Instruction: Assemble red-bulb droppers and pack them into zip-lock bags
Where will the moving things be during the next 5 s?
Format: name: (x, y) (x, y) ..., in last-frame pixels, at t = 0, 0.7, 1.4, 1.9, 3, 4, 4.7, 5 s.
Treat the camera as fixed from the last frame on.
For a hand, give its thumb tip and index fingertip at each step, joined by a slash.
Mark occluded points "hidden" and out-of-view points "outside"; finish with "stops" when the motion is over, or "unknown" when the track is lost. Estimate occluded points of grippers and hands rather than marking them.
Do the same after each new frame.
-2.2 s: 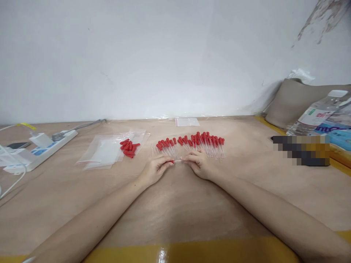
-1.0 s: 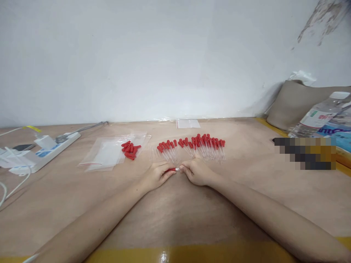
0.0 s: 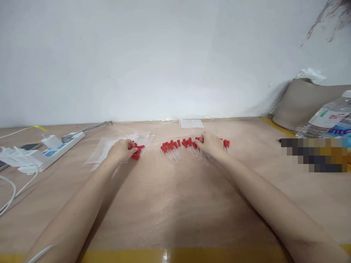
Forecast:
red rubber bulb: hidden hidden (156, 140) (174, 158) (175, 166) (203, 132) hidden hidden
clear dropper tube: hidden hidden (195, 147) (185, 159) (184, 165) (209, 139) hidden hidden
left hand: (136, 149)/(134, 149) (141, 146)/(141, 144) (155, 142)/(155, 135) (176, 160)/(177, 158) (178, 167)/(180, 165) (143, 144)/(141, 143) (139, 154)/(136, 152) (136, 158)/(135, 155)
right hand: (196, 141)/(200, 144) (177, 152)/(179, 152) (200, 150)/(196, 147) (192, 162)/(188, 160) (187, 164)/(187, 168) (208, 138)/(212, 145) (195, 144)/(200, 148) (174, 153)/(177, 154)

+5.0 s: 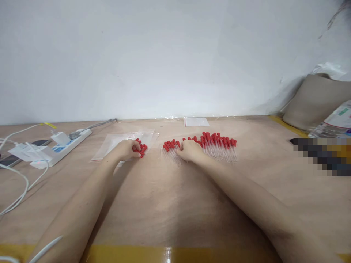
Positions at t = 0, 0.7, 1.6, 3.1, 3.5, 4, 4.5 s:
red rubber bulb: (135, 148) (162, 147) (170, 154) (175, 158) (177, 165) stops
clear dropper tube: hidden hidden hidden (186, 158) (186, 164) stops
left hand: (141, 155)/(139, 152) (165, 148)/(167, 146) (172, 155)/(173, 151) (177, 160)/(179, 157) (180, 166)/(180, 164) stops
right hand: (179, 151)/(181, 153) (183, 147)/(189, 150) (197, 149)/(202, 150) (192, 161)/(191, 162) (192, 163)/(190, 165) (188, 164)/(189, 169) (187, 163)/(189, 171)

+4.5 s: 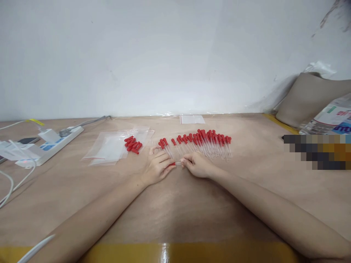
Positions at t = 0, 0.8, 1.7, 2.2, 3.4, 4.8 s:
red rubber bulb: (172, 164) (192, 132) hidden hidden hidden hidden
clear dropper tube: (179, 163) (196, 138) hidden hidden hidden hidden
red rubber bulb: hidden hidden (137, 144) (143, 136) (175, 164) (181, 142)
clear dropper tube: hidden hidden hidden (190, 139) (183, 164) (190, 148)
left hand: (175, 165)/(175, 164) (138, 143)/(137, 143) (140, 144)/(139, 145) (148, 139)/(145, 138) (177, 166)/(180, 164) (170, 155)/(168, 141)
right hand: (182, 160)/(185, 168) (195, 136)/(197, 141) (175, 147)/(181, 149) (192, 142)/(190, 142) (189, 163)/(186, 165) (191, 150)/(195, 157)

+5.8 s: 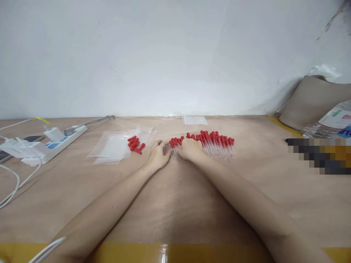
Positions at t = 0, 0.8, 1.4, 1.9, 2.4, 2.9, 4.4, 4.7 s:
red rubber bulb: hidden hidden (140, 145) (167, 145) (176, 153) (176, 158) (176, 164) (181, 155)
clear dropper tube: hidden (202, 144) (197, 144) (194, 147) (187, 154) (186, 159) (185, 164) (191, 160)
left hand: (171, 149)/(169, 143) (166, 147)/(167, 143) (145, 144)/(141, 146) (171, 146)/(171, 144) (178, 155)/(178, 150) (179, 160)/(181, 159) (180, 166)/(183, 163) (177, 157)/(175, 144)
right hand: (180, 148)/(182, 146) (203, 149)/(205, 152) (202, 151)/(198, 148) (199, 154)/(195, 148) (194, 158)/(190, 155) (192, 161)/(187, 160) (187, 162)/(190, 172) (192, 161)/(201, 169)

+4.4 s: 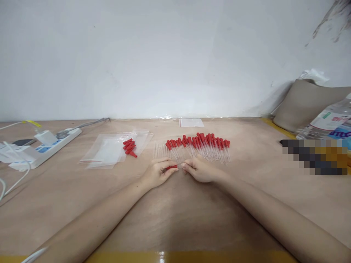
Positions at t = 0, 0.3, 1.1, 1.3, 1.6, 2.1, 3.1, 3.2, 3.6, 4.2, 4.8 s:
red rubber bulb: (172, 167) (177, 157) hidden hidden hidden hidden hidden hidden hidden hidden hidden
red rubber bulb: hidden hidden hidden hidden hidden hidden hidden hidden (133, 141) (131, 148) (171, 159)
clear dropper tube: hidden hidden hidden hidden hidden hidden hidden hidden hidden (180, 145) (182, 157)
small bunch of red-bulb droppers: (172, 148) (172, 148) (172, 148) (170, 148) (171, 148) (178, 140) hidden hidden hidden hidden hidden
left hand: (176, 169)/(179, 166) (173, 160)/(171, 147) (154, 150)/(155, 150) (155, 150)/(155, 150) (155, 151)/(155, 150) (157, 153)/(156, 151) (160, 150)/(156, 141) (161, 151)/(157, 141) (140, 142)/(141, 142) (138, 152)/(136, 151) (174, 162)/(174, 159)
right hand: (183, 164)/(187, 175) (188, 164)/(197, 172) (178, 146)/(187, 149) (173, 153)/(177, 153) (173, 154)/(176, 155) (179, 146)/(183, 150) (177, 150)/(179, 146) (177, 149)/(179, 145) (172, 152)/(174, 152) (180, 145)/(180, 152) (191, 159)/(186, 158)

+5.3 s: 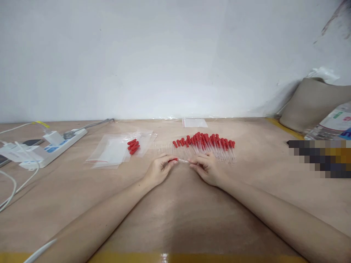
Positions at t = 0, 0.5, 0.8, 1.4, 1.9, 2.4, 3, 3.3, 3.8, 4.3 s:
red rubber bulb: (175, 159) (176, 168) (173, 169) (179, 156) hidden hidden hidden hidden hidden hidden
red rubber bulb: hidden hidden hidden hidden hidden hidden hidden hidden (152, 151) (181, 172)
clear dropper tube: hidden hidden hidden hidden hidden hidden hidden (188, 146) (194, 150) (197, 151)
clear zip-lock bag: (120, 147) (120, 147) (120, 147) (120, 147) (120, 147) (112, 146) (126, 149) (123, 150) (129, 151) (129, 151)
left hand: (176, 161)/(179, 159) (178, 169)/(181, 168) (178, 172)/(180, 170) (165, 158)/(167, 148) (133, 148)/(130, 147) (138, 145)/(136, 141) (157, 148)/(154, 148) (150, 140)/(149, 149) (157, 151)/(155, 152) (179, 174)/(184, 170)
right hand: (192, 164)/(189, 164) (194, 166)/(189, 167) (190, 166)/(189, 172) (192, 167)/(193, 171) (188, 146)/(192, 150) (173, 153)/(176, 153) (176, 152)/(177, 153) (191, 150)/(192, 152) (199, 159)/(195, 150) (203, 156)/(199, 153)

